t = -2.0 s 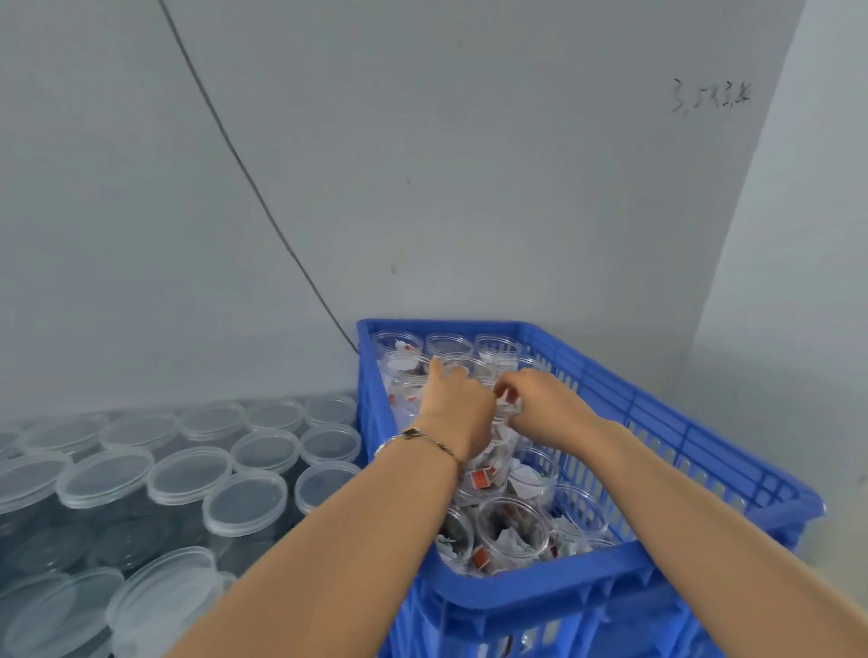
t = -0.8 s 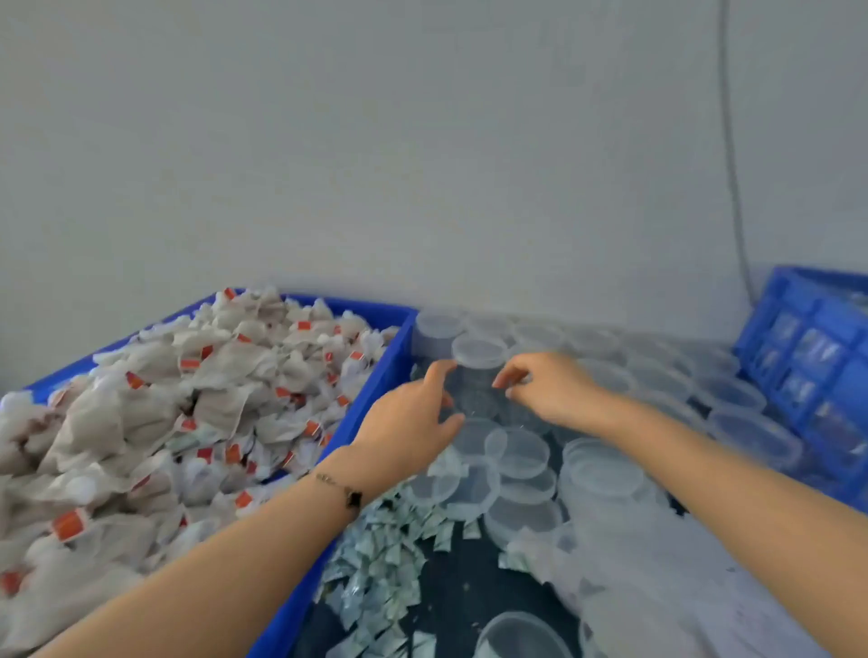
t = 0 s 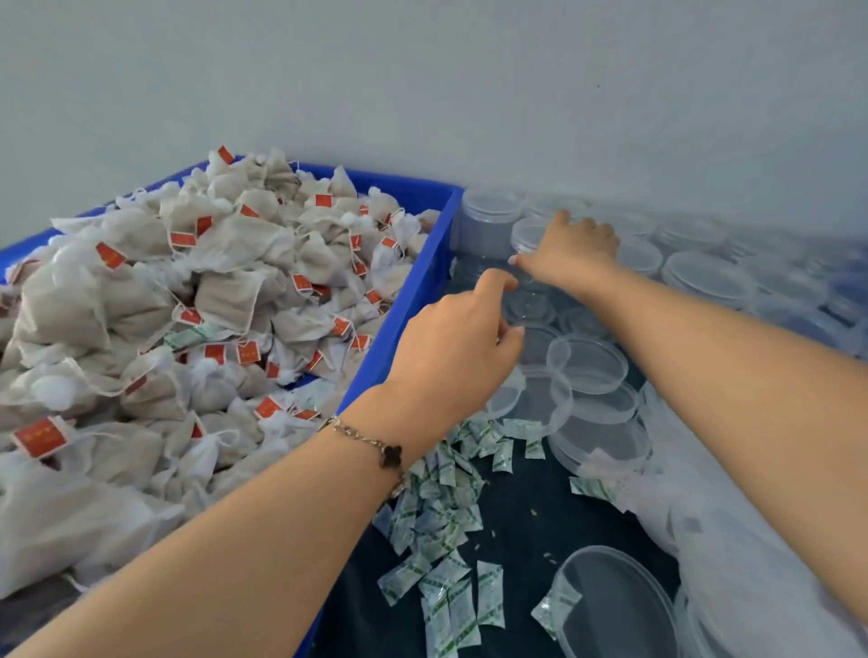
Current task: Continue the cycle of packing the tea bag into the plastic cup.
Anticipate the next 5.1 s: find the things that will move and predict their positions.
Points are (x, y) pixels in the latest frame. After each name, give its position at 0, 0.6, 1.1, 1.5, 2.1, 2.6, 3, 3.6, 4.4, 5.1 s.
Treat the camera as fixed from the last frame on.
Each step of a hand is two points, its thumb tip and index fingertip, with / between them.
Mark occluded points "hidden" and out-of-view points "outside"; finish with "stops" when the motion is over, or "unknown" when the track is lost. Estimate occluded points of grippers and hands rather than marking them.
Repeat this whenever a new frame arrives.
clear plastic jar: (534, 275) (585, 342) (686, 366) (678, 393) (651, 413) (562, 357) (577, 347) (561, 353) (456, 337) (453, 336)
clear plastic lid: (540, 235) (598, 255) (684, 328) (665, 371) (663, 397) (694, 385) (711, 379) stops
tea bag with red tag: hidden hidden hidden hidden hidden hidden hidden hidden (223, 277) (410, 240)
left hand: (520, 316)/(514, 268) (641, 370)/(502, 228) (698, 471)/(655, 252) (676, 469)/(677, 304) (652, 485)/(629, 334) (617, 356)/(504, 254) (647, 348)/(574, 264) (613, 340)/(554, 279) (240, 302)/(234, 281) (397, 220)/(397, 204)
right hand: (509, 257)/(565, 216) (560, 316)/(589, 216) (622, 384)/(641, 270) (670, 429)/(588, 291) (651, 456)/(600, 335) (625, 415)/(677, 349) (569, 445)/(633, 291) (489, 422)/(569, 308) (409, 394)/(489, 291) (403, 408)/(478, 291)

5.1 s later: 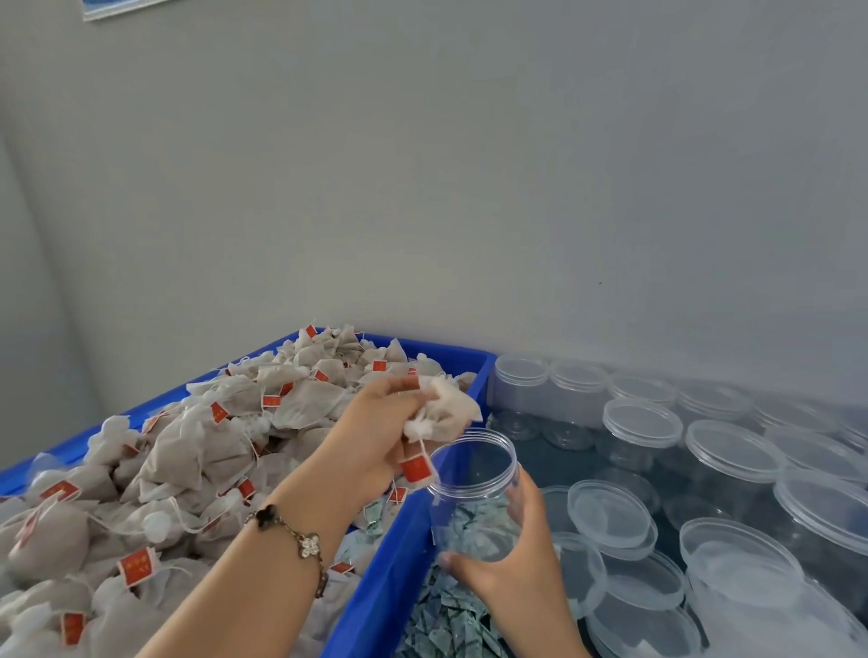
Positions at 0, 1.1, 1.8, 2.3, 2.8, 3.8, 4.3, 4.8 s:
clear plastic jar: (475, 497) (474, 495) (475, 495) (473, 497) (475, 499) (499, 491) (489, 489) (486, 491)
tea bag with red tag: (441, 411) (475, 535) (479, 534) (477, 534) (480, 538) hidden hidden hidden
tea bag with red tag: hidden hidden (320, 443) (349, 385) (473, 444) (486, 511) (472, 509) (470, 512)
left hand: (431, 396)/(432, 383) (363, 524)/(380, 505) (350, 473)/(352, 471) (352, 386)/(348, 374) (473, 461)/(465, 397) (463, 477)/(460, 496) (378, 413)/(375, 421) (317, 485)/(318, 468)
right hand: (429, 568)/(501, 454) (433, 559)/(507, 451) (436, 557)/(512, 454) (431, 560)/(506, 450) (431, 557)/(503, 453) (448, 550)/(525, 453) (439, 556)/(516, 453) (439, 559)/(513, 453)

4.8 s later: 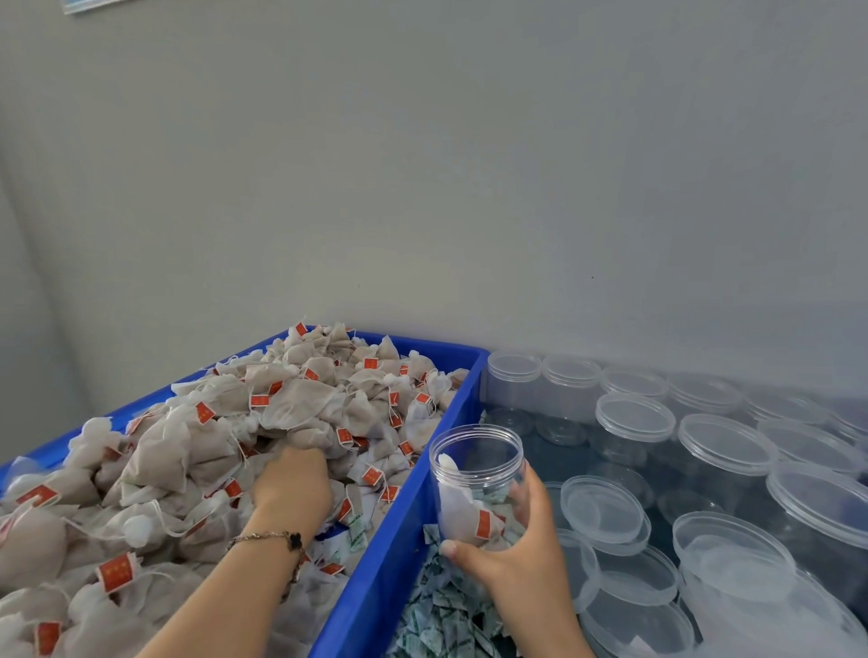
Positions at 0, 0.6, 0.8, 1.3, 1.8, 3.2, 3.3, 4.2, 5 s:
tea bag with red tag: (461, 510) (458, 513) (452, 516) (445, 523) (444, 521) hidden hidden hidden hidden
tea bag with red tag: hidden hidden (332, 399) (470, 494) (478, 498) hidden hidden hidden hidden
tea bag with red tag: hidden hidden hidden hidden hidden (472, 496) (480, 510) stops
left hand: (306, 485)/(308, 467) (315, 480)/(309, 471) (334, 421)/(328, 415) (419, 392)/(421, 380) (405, 512)/(406, 475) (472, 455)/(477, 446) (428, 391)/(437, 374) (347, 502)/(339, 501) (387, 392)/(394, 362)
right hand: (430, 559)/(505, 450) (429, 564)/(504, 452) (425, 565)/(501, 453) (422, 570)/(489, 455) (422, 569)/(493, 450) (422, 578)/(481, 453) (426, 574)/(484, 456) (429, 569)/(491, 455) (428, 572)/(491, 452)

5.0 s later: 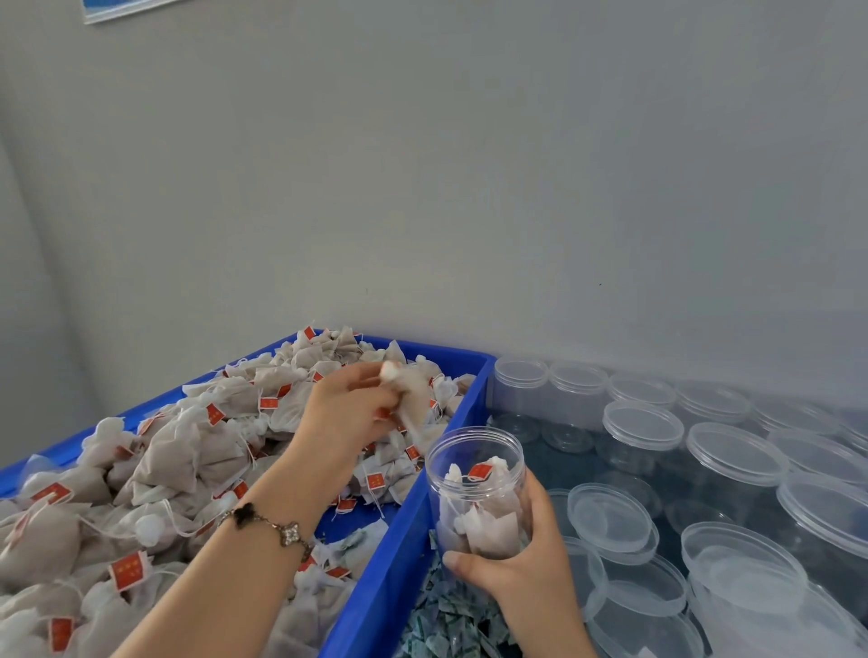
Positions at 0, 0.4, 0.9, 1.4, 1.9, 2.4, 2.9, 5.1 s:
clear plastic jar: (477, 495) (498, 488) (562, 472) (551, 473) (508, 480) (815, 582) outside hidden
tea bag with red tag: (408, 396) (499, 503) (562, 488) (551, 490) (509, 501) (832, 605) hidden hidden
small green-white desiccant packet: hidden hidden hidden (460, 424) (513, 472) (827, 547) outside hidden
left hand: (396, 396)/(403, 366) (459, 409)/(475, 397) (435, 592)/(424, 602) (450, 421)/(460, 401) (507, 412)/(508, 381) (619, 495)/(632, 493) outside unknown
right hand: (434, 576)/(498, 458) (451, 558)/(511, 452) (503, 512)/(606, 442) (494, 517)/(591, 442) (454, 551)/(523, 443) outside/(819, 513) unknown

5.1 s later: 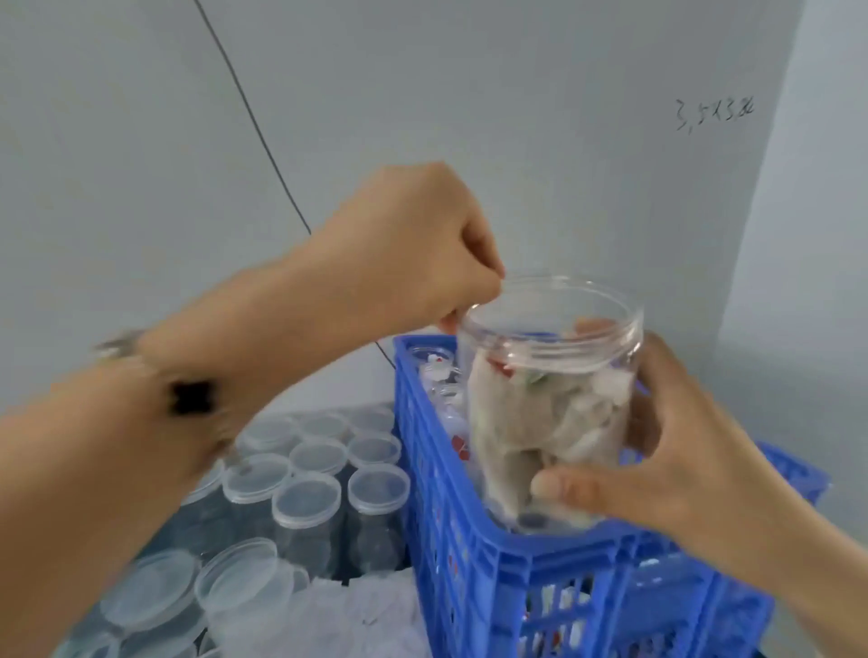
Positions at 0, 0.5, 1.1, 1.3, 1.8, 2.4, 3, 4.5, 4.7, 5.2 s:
clear plastic jar: (547, 404) (514, 464) (491, 471) (490, 467) hidden hidden hidden hidden hidden hidden
clear plastic jar: (194, 518) (194, 518) (194, 518) (194, 518) (194, 518) (194, 518) (194, 518) outside outside outside
clear plastic lid: (188, 479) (188, 479) (188, 479) (188, 479) (188, 479) (188, 479) (188, 479) outside outside outside
white paper slip: (556, 355) (520, 437) (488, 462) (488, 461) hidden hidden hidden hidden hidden hidden
left hand: (491, 272)/(507, 283) (473, 378)/(475, 386) (446, 405)/(451, 411) (447, 421)/(460, 426) (157, 410)/(188, 406) outside (177, 453)/(152, 479) outside outside outside
right hand: (593, 510)/(592, 338) (532, 477)/(534, 408) (505, 472)/(509, 426) (506, 479)/(495, 443) (316, 436)/(325, 360) (89, 636)/(62, 633) (130, 602)/(108, 599) outside outside outside

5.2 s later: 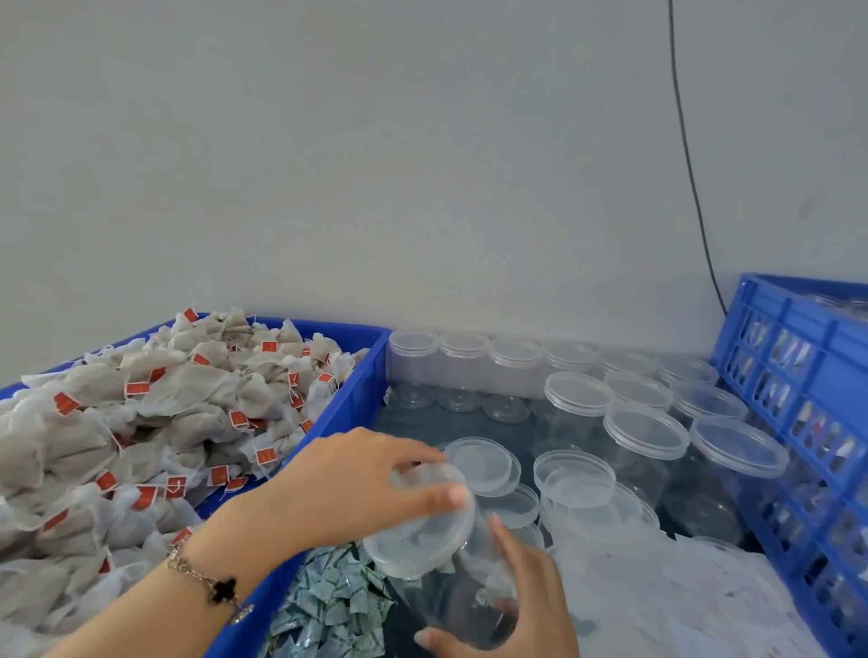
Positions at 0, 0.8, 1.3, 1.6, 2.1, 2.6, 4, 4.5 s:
clear plastic jar: (454, 573) (462, 569) (462, 566) (473, 541) (540, 528) (519, 534) (349, 510) (348, 509)
clear plastic lid: (419, 521) (426, 511) (428, 501) (382, 420) (378, 467) (387, 497) hidden hidden
left hand: (464, 487)/(445, 480) (461, 501)/(452, 432) (445, 565)/(478, 440) (433, 439)/(386, 367) (435, 462)/(368, 408) (389, 429)/(386, 402) (207, 435)/(210, 412) (278, 498)/(267, 457)
right hand: outside/(468, 498) outside/(491, 500) outside/(487, 500) (427, 643)/(505, 491) (477, 598)/(562, 509) (456, 600)/(533, 509) (282, 591)/(352, 486) (280, 587)/(347, 483)

